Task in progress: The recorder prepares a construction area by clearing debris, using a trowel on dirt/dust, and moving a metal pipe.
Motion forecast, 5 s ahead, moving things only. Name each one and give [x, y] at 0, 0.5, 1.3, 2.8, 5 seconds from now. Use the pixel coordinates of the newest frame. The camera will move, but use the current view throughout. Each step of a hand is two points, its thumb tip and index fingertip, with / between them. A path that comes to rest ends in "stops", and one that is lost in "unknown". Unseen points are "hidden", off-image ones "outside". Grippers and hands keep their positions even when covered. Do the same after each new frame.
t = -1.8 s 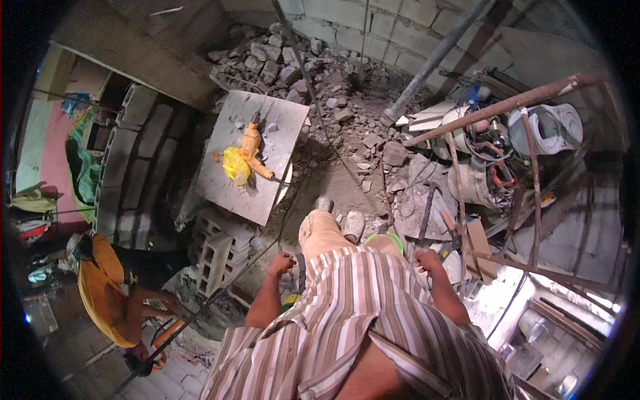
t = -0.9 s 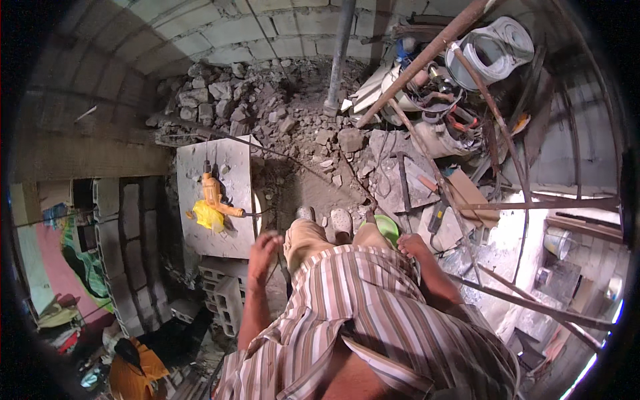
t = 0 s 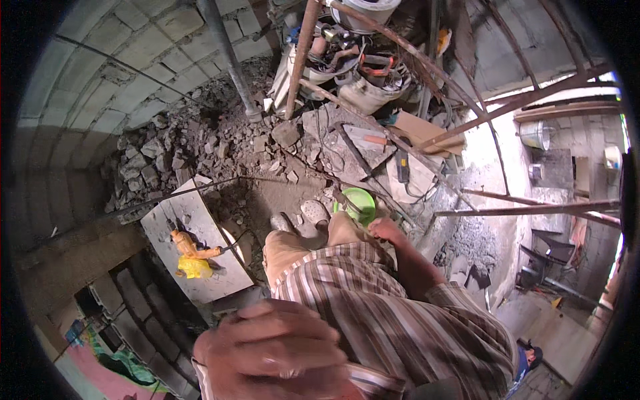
left hand: outside/[342, 376] [345, 334]/[377, 311] [220, 282]/[223, 278] [220, 284]/[234, 265] [253, 153]/[243, 158]
right hand: [370, 230]/[369, 230] [376, 250]/[374, 251] [352, 246]/[351, 245] [363, 238]/[361, 238] [328, 225]/[333, 215]

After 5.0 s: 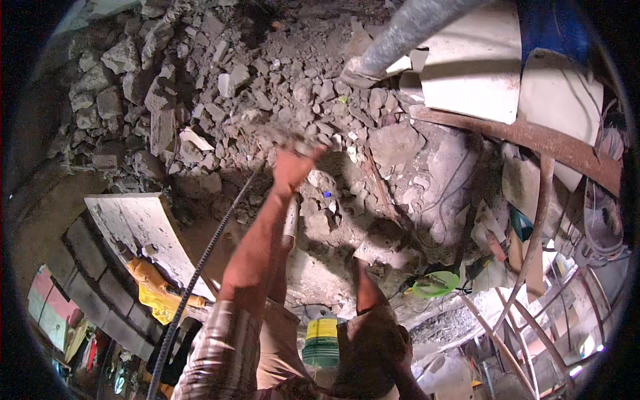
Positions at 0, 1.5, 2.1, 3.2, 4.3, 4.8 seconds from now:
left hand: [289, 140]/[263, 132] [312, 150]/[289, 127] [353, 271]/[351, 265] [221, 356]/[221, 341] [261, 340]/[255, 331] [256, 386]/[239, 370]
right hand: [371, 347]/[382, 328] [295, 127]/[292, 113] [379, 272]/[380, 258] [434, 364]/[433, 360] [457, 356]/[454, 350] [477, 327]/[475, 318]

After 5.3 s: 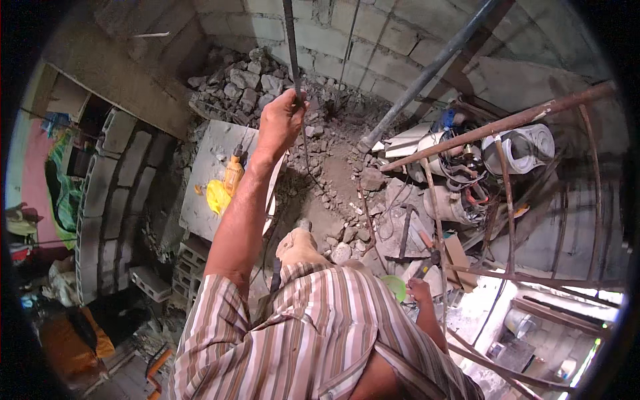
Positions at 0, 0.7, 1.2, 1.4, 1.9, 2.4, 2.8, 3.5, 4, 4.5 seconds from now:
long dark steel rebar: [298, 95] [281, 73] [290, 102] [291, 114] stops
left hand: [306, 105]/[300, 94] [283, 67]/[282, 65] [296, 101]/[287, 90] [296, 155]/[279, 134] [289, 312]/[283, 310] [287, 244]/[281, 244] [285, 262]/[278, 260] [284, 238]/[280, 239] [286, 242]/[282, 243] [340, 240]/[335, 237]
right hand: [407, 284]/[406, 280] [401, 299]/[401, 289] [410, 307]/[409, 306] [415, 296]/[414, 292] [419, 283]/[417, 280] [430, 338]/[435, 336] [429, 360]/[437, 358] [423, 373]/[435, 375] [402, 387]/[407, 391] [441, 316]/[441, 318]

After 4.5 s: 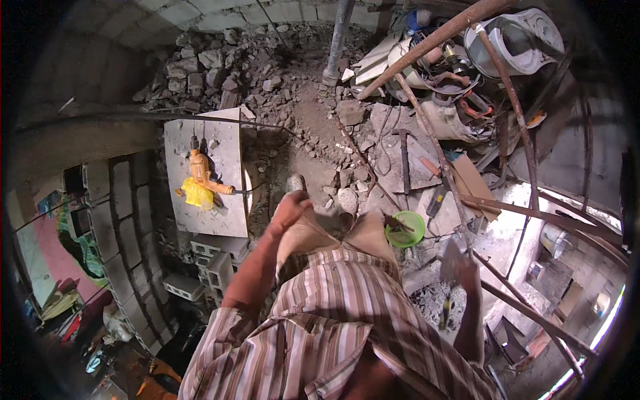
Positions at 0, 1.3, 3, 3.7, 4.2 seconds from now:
pointed trowel with yellow and black handle: [450, 278] [295, 143] [332, 180] [336, 166] [309, 157]
rectangular finishing trowel with orange handle: [423, 160] [423, 160] [425, 160] [356, 193] [363, 135]
left hand: [317, 203]/[314, 198] [302, 157]/[300, 160] [328, 199]/[326, 200] [331, 191]/[329, 183] [302, 187]/[302, 177]
right hand: [457, 267]/[458, 267] [361, 209]/[363, 210] [428, 171]/[433, 164] [373, 210]/[377, 204] [364, 166]/[374, 157]

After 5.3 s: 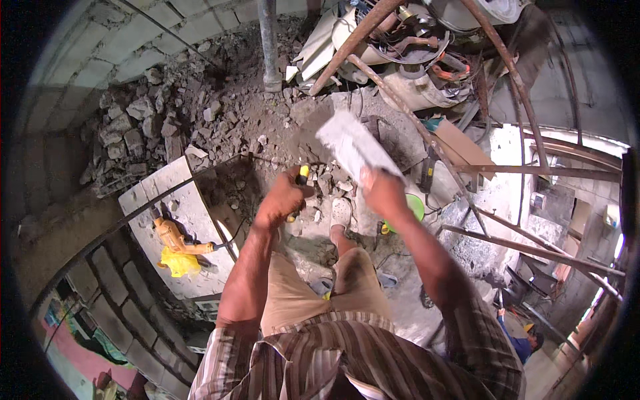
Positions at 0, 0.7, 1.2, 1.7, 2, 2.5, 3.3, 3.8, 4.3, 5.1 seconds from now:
pointed trowel with yellow and black handle: [310, 150] [333, 160] [315, 155] [318, 182] [301, 174] [297, 177] [296, 178] [299, 168] [308, 159] [314, 148]
rectangular finishing trowel with orange handle: [359, 152] [379, 127] [372, 159] [359, 149] [342, 181] [358, 169] [334, 188] [389, 144] [360, 153] [368, 167]
left hand: [312, 191]/[308, 180] [324, 195]/[323, 183] [310, 188]/[303, 177] [296, 199]/[313, 203] [290, 194]/[306, 198] [280, 199]/[297, 203] [282, 202]/[298, 206] [295, 196]/[288, 190] [304, 193]/[295, 177] [317, 184]/[306, 172]
right hand: [366, 179]/[373, 174] [381, 154]/[387, 155] [383, 183]/[389, 176] [366, 177]/[372, 165] [358, 205]/[364, 193] [368, 194]/[372, 184] [356, 207]/[358, 199] [382, 181]/[391, 167] [366, 184]/[374, 177] [369, 197]/[378, 190]

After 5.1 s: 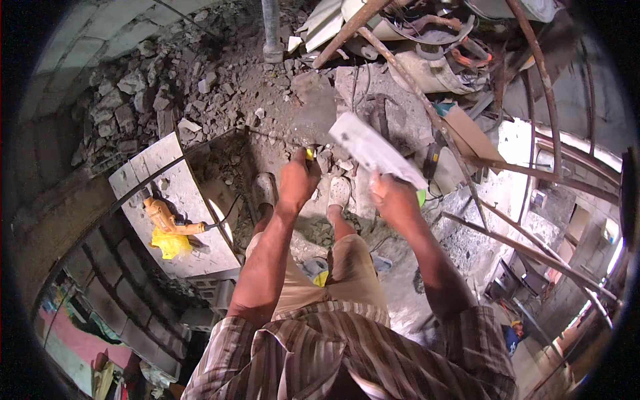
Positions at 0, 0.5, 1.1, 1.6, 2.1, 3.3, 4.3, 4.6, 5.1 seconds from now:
pointed trowel with yellow and black handle: [316, 126] [331, 132] [341, 158] [343, 150] [351, 149] [326, 147] [313, 169] [318, 163] [305, 121]
rectangular finishing trowel with orange handle: [376, 153] [386, 144] [383, 156] [399, 135] [406, 124] [373, 181] [416, 135] stops
left hand: [317, 166]/[306, 152] [321, 171]/[315, 157] [322, 174]/[321, 163] [318, 177]/[318, 165] [322, 176]/[323, 165] [316, 181]/[312, 170] [296, 202]/[298, 204] [313, 197]/[314, 199] [282, 177]/[281, 174]
right hand: [373, 185]/[384, 177] [385, 177]/[394, 170] [392, 178]/[399, 173] [389, 173]/[398, 169] [398, 170]/[407, 164] [377, 203]/[385, 204] [368, 174]/[368, 173] [321, 191]/[317, 197] [307, 142]/[313, 137]

